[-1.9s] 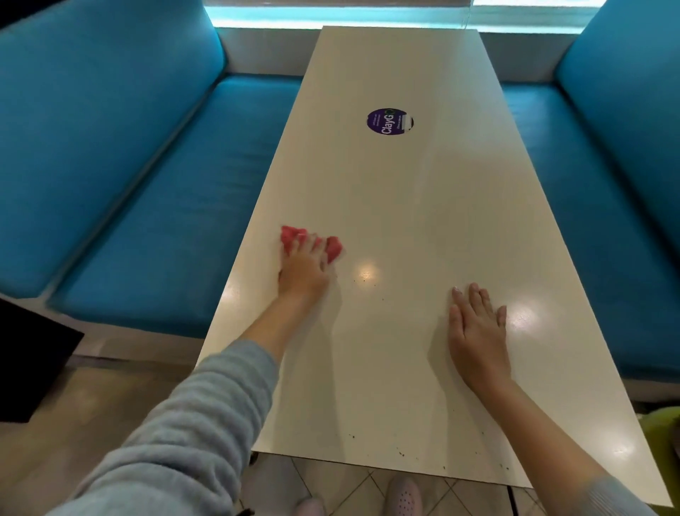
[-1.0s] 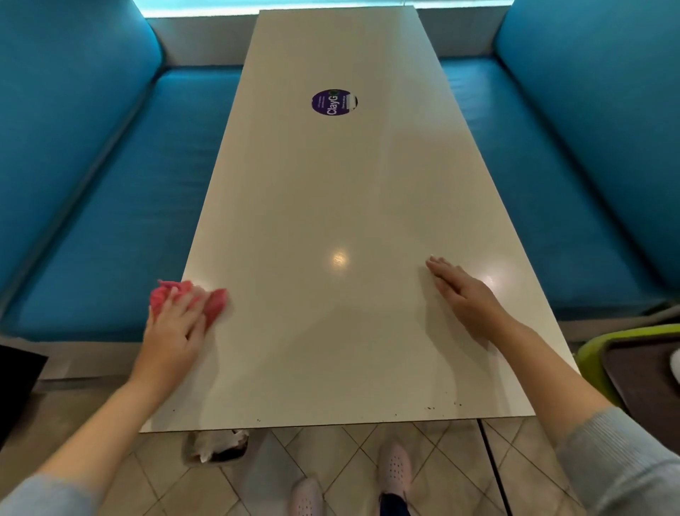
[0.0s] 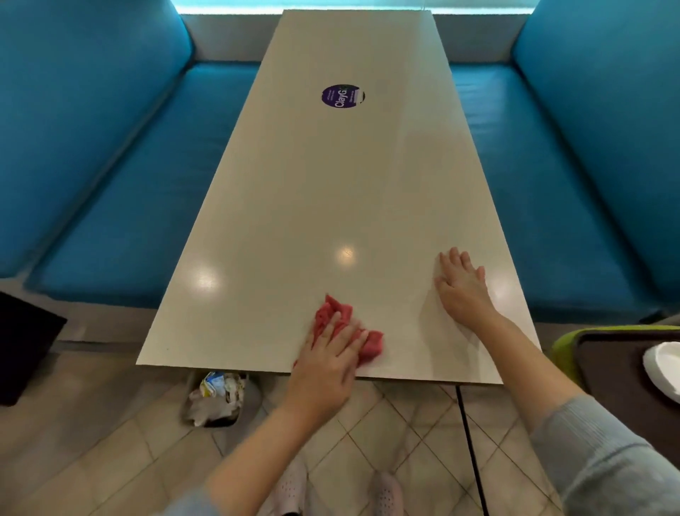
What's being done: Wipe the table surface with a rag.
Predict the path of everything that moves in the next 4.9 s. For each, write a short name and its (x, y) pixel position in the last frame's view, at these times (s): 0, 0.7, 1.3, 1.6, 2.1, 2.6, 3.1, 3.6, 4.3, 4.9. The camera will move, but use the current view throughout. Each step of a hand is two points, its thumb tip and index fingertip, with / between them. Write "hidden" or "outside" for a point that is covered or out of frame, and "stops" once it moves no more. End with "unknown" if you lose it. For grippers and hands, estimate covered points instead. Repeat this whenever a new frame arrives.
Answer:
pink rag: (346, 330) (269, 313) (333, 314) (210, 327) (484, 307) (396, 303) (199, 317) (438, 243) (379, 313) (375, 311)
left hand: (353, 363)/(362, 335) (293, 334)/(285, 319) (209, 293)/(214, 277) (213, 252)/(214, 239) (245, 286)/(244, 262) (207, 303)/(215, 278) (157, 305)/(170, 283) (238, 255)/(231, 219) (237, 265)/(234, 239) (273, 250)/(252, 215)
right hand: (445, 276)/(445, 250) (426, 290)/(425, 261) (303, 331)/(323, 306) (198, 366)/(190, 339) (463, 322)/(463, 302) (369, 322)/(379, 311) (196, 347)/(191, 323) (417, 249)/(423, 233) (362, 336)/(366, 312) (363, 337)/(357, 308)

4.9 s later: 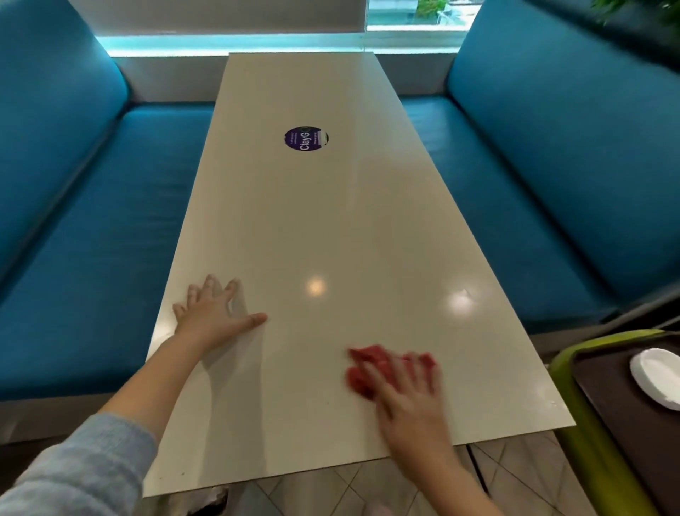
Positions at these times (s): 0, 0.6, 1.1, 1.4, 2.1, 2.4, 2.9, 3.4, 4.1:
pink rag: (389, 369) (332, 309) (482, 279) (356, 256) (401, 345) (340, 357) (269, 336) (486, 366) (161, 399)
left hand: (265, 314)/(234, 276) (268, 313)/(236, 268) (270, 313)/(238, 270) (266, 311)/(237, 269) (435, 376)/(418, 354) (370, 388)/(364, 364) (286, 349)/(280, 336) (509, 408)/(504, 385) (177, 416)/(172, 396)
right hand: (381, 401)/(368, 368) (333, 334)/(320, 316) (464, 285)/(469, 268) (347, 276)/(340, 262) (444, 296)/(441, 272) (426, 299)/(426, 275) (425, 278)/(417, 260) (436, 277)/(424, 259) (368, 293)/(378, 271)

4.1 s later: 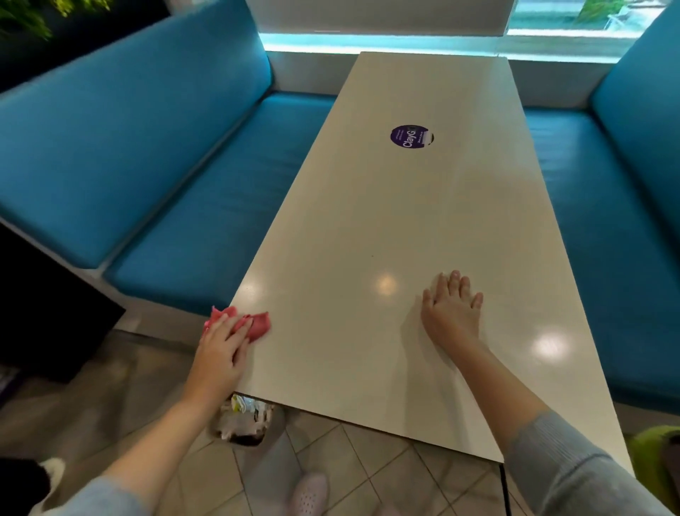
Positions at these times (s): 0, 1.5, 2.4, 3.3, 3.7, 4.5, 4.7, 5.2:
pink rag: (238, 322) (239, 301) (483, 289) (246, 287) (225, 356) (583, 423) (554, 432) (280, 331)
left hand: (246, 339)/(245, 324) (248, 316)/(245, 304) (489, 311)/(496, 299) (258, 303)/(255, 288) (249, 379)/(241, 359) (594, 463)/(612, 427) (555, 488)/(564, 464) (291, 358)/(296, 339)
right hand: (430, 291)/(446, 273) (457, 290)/(465, 269) (547, 324)/(545, 303) (526, 330)/(540, 309) (536, 331)/(537, 309) (581, 348)/(574, 331) (560, 360)/(557, 338) (455, 363)/(490, 335)

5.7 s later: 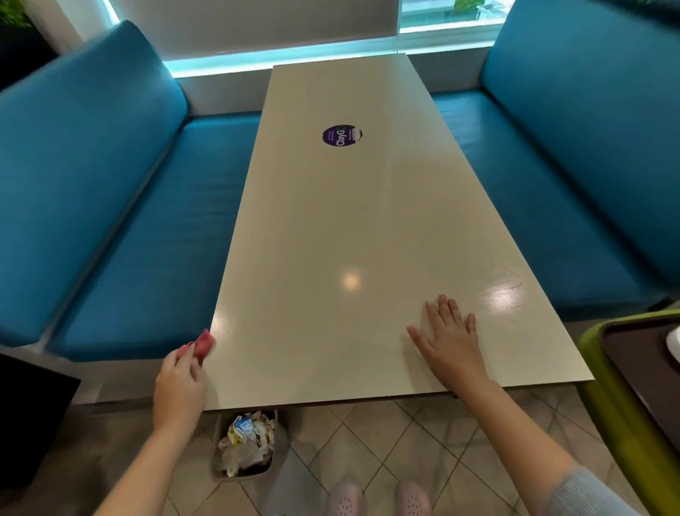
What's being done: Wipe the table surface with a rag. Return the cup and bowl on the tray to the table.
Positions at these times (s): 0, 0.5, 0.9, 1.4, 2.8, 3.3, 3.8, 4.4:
pink rag: (197, 347) (245, 345) outside outside outside outside outside hidden
left hand: (193, 363)/(193, 350) (249, 339)/(228, 339) outside outside outside outside outside/(661, 344) outside
right hand: (412, 327)/(432, 296) (479, 364)/(497, 336) outside unknown

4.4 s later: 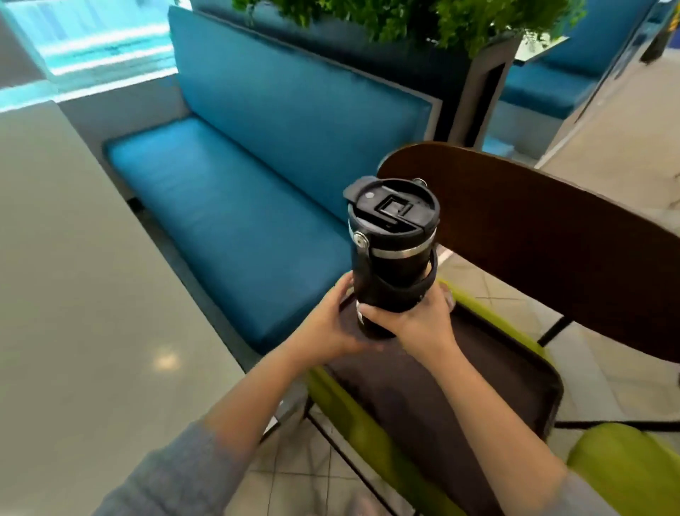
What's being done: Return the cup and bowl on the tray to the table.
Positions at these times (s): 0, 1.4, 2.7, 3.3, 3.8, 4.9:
black tumbler: (391, 253) outside outside stops
white notched bowl (ashtray): (369, 303) (369, 303) (369, 303) (369, 303) (371, 307) (308, 269)
yellow cup-like tape roll: (416, 300) (416, 300) (416, 300) (416, 300) (417, 297) (350, 246)
left hand: (377, 343)/(368, 276) outside (1, 204)/outside (158, 228)/(158, 212) (366, 314)/(354, 274) (321, 283)/(285, 236)
right hand: (359, 310)/(395, 263) (33, 232)/(54, 199) (25, 236)/(47, 201) (154, 226)/(165, 200) (392, 281)/(424, 256) (314, 253)/(355, 202)

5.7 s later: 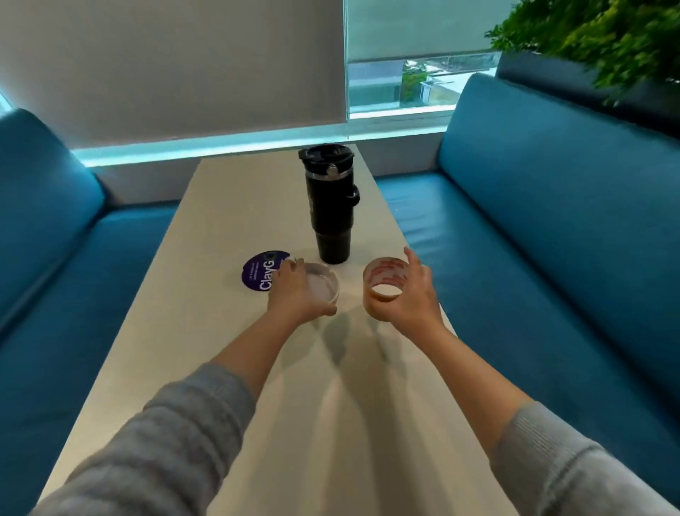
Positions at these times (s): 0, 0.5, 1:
white notched bowl (ashtray): (318, 285) (316, 266) (317, 266)
yellow cup-like tape roll: (386, 286) (353, 257) (350, 259)
left hand: (336, 308)/(299, 258) (339, 276)/(304, 251) (334, 283)/(303, 244)
right hand: (365, 296)/(405, 247) (339, 269)/(372, 223) (335, 270)/(370, 224)

